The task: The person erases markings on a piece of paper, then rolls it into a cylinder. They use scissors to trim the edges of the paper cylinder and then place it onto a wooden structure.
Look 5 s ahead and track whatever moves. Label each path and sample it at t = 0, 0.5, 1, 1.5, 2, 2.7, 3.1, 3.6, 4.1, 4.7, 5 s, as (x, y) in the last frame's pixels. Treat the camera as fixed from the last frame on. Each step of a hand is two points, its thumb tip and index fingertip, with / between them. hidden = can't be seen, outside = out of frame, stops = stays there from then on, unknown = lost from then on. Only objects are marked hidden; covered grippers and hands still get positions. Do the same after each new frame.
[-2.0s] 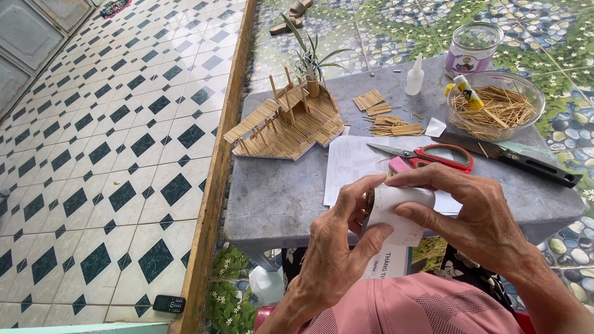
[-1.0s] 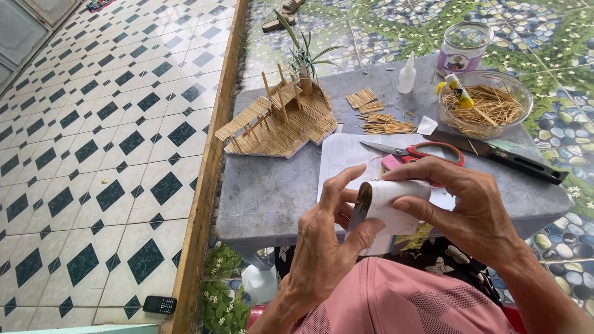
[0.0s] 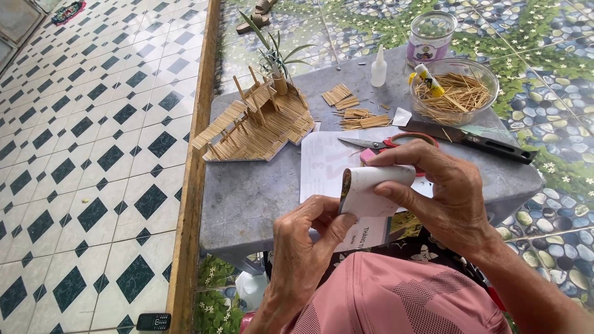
folded white paper card: (371, 191) (374, 195) (374, 195) (374, 196) (373, 197) (373, 199) (374, 198) (373, 199) (372, 202) (375, 209) (387, 207)
left hand: (354, 215)/(348, 216) (355, 214)/(346, 220) (357, 217)/(347, 221) (356, 217)/(346, 220) (355, 215)/(345, 219) (352, 216)/(345, 219) (353, 214)/(344, 218) (353, 213)/(344, 218) (352, 215)/(344, 220) (357, 216)/(349, 221) (368, 227)/(356, 225)
right hand: (379, 185)/(378, 162) (384, 183)/(381, 169) (384, 185)/(383, 169) (384, 185)/(384, 172) (385, 185)/(387, 173) (384, 186)/(386, 175) (384, 187)/(384, 175) (383, 186)/(384, 176) (383, 188)/(386, 180) (381, 189)/(379, 183) (387, 177)/(390, 179)

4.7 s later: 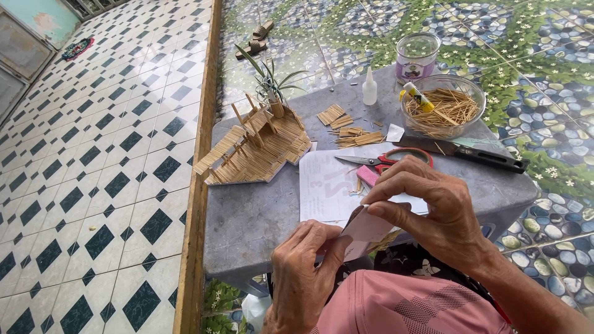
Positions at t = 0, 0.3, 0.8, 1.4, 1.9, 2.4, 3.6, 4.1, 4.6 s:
folded white paper card: (365, 227) (376, 226) (334, 204) (329, 197) (331, 198) (336, 214) (327, 228) (313, 226) (298, 222)
printed calendar strip with white back: (371, 247) (379, 253) (362, 247) (360, 242) (361, 242) hidden (344, 187) (287, 173) (268, 175)
red-handled scissors: (381, 163) (381, 163) (381, 163) (381, 163) (381, 163) (381, 163) (381, 163) (383, 166) (400, 164)
left hand: (349, 235)/(341, 240) (360, 245)/(349, 244) (322, 226)/(321, 229) (328, 226)/(321, 242) (329, 228)/(320, 243) (341, 231)/(322, 201) (329, 225)/(326, 219) (304, 215)/(295, 198) (295, 216)/(284, 203)
right hand: (368, 209)/(367, 203) (374, 197)/(377, 198) (361, 228)/(367, 200) (357, 223)/(371, 216) (360, 213)/(375, 217) (352, 207)/(353, 205) (357, 214)/(352, 201) (423, 172)/(421, 159) (420, 178)/(417, 167)

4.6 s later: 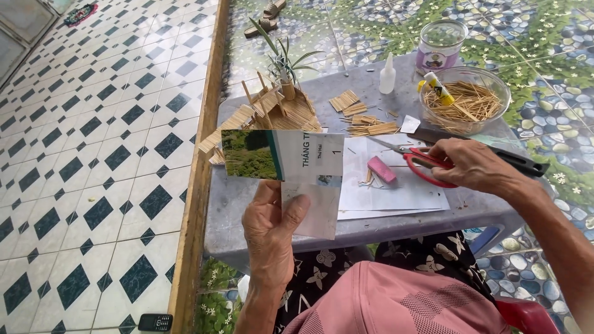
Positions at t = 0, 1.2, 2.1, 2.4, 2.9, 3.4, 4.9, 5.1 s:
folded white paper card: (311, 208) (323, 213) (346, 168) (354, 170) (328, 189) (330, 198) (337, 206) (341, 207)
printed calendar strip with white back: (282, 156) (307, 163) (333, 129) (340, 123) (314, 143) (320, 150) (327, 154) (335, 154)
red-handled scissors: (414, 157) (403, 204) (408, 152) (407, 153) (418, 191) (403, 193) (404, 200) (397, 198)
left hand: (308, 201)/(296, 187) (322, 204)/(313, 198) (345, 157)/(335, 149) (349, 153)/(339, 143) (326, 178)/(314, 171) (329, 187)/(320, 178) (334, 192)/(320, 188) (340, 192)/(324, 188)
right hand: (435, 172)/(431, 161) (408, 242)/(412, 205) (399, 169)/(417, 151) (399, 170)/(417, 153) (418, 224)/(417, 191) (407, 228)/(404, 193) (404, 235)/(415, 207) (397, 233)/(407, 207)

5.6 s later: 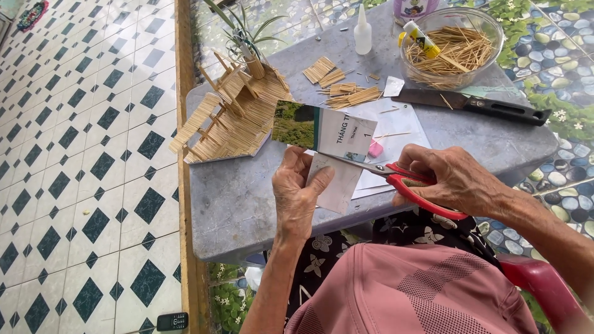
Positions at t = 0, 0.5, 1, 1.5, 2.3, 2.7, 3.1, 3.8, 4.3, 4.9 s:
folded white paper card: (334, 184) (351, 167) (338, 171) (317, 176) (318, 179) (318, 172) (301, 186) (308, 177) (309, 188) (178, 71)
printed calendar strip with white back: (324, 130) (340, 118) (357, 97) stops
red-handled scissors: (392, 173) (399, 159) (416, 134) (418, 142) stops
left hand: (335, 169)/(316, 154) (352, 153)/(338, 131) (326, 156)/(320, 134) (291, 171)/(283, 152) (310, 199)/(308, 192) (320, 202)/(309, 193) (262, 193)/(261, 183) (258, 191)/(272, 192) (279, 189)/(276, 184) (143, 66)/(140, 69)
right hand: (393, 198)/(412, 180) (400, 185)/(419, 170) (425, 149)/(429, 128) (372, 200)/(377, 157) (356, 176)/(348, 163) (356, 190)/(345, 174) (349, 193)/(349, 156) (344, 194)/(351, 188) (335, 191)/(342, 187) (323, 198)/(317, 191)

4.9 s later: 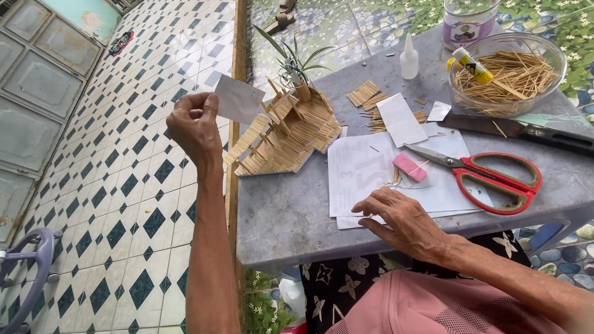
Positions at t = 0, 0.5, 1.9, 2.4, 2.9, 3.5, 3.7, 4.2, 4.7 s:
folded white paper card: (239, 98) (249, 81) (209, 164) (215, 175) (220, 180) (215, 194) (187, 197) (366, 156) (330, 140)
left hand: (212, 95)/(210, 97) (227, 75)/(227, 74) (203, 174)/(209, 173) (214, 186)/(219, 182) (218, 191)/(221, 188) (217, 207)/(221, 205) (182, 215)/(184, 217) (355, 139)/(356, 138) (316, 121)/(323, 125)
right hand: (360, 219)/(355, 211) (362, 220)/(361, 217) (324, 134)/(322, 122) (339, 130)/(336, 114) (338, 128)/(334, 110) (338, 121)/(336, 107) (344, 112)/(340, 97) (379, 107)/(377, 106) (354, 120)/(352, 122)

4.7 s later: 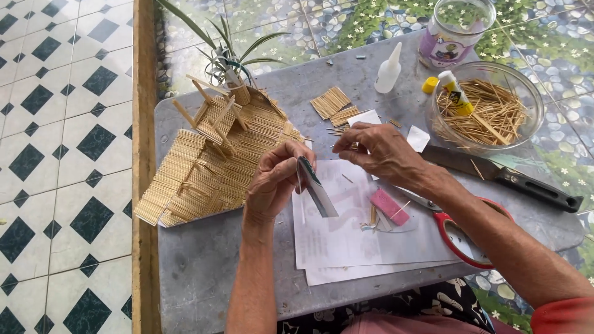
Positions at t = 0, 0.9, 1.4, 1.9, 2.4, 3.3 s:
folded white paper card: (316, 187) (306, 155) (349, 181) (355, 175) (365, 182) (374, 183)
tiny paper-backed toothpick piece: (308, 144) hidden hidden (348, 147) (353, 162) (354, 164)
left hand: (297, 158)/(305, 161) (280, 138)/(285, 136) (334, 157)/(333, 157) (336, 154)/(337, 153) (355, 162)/(354, 156) (357, 165)/(356, 169)
right hand: (340, 152)/(336, 153) (321, 168)/(322, 166) (374, 103)/(372, 105) (367, 147)/(361, 142) (361, 151)/(364, 156) (369, 146)/(368, 158)

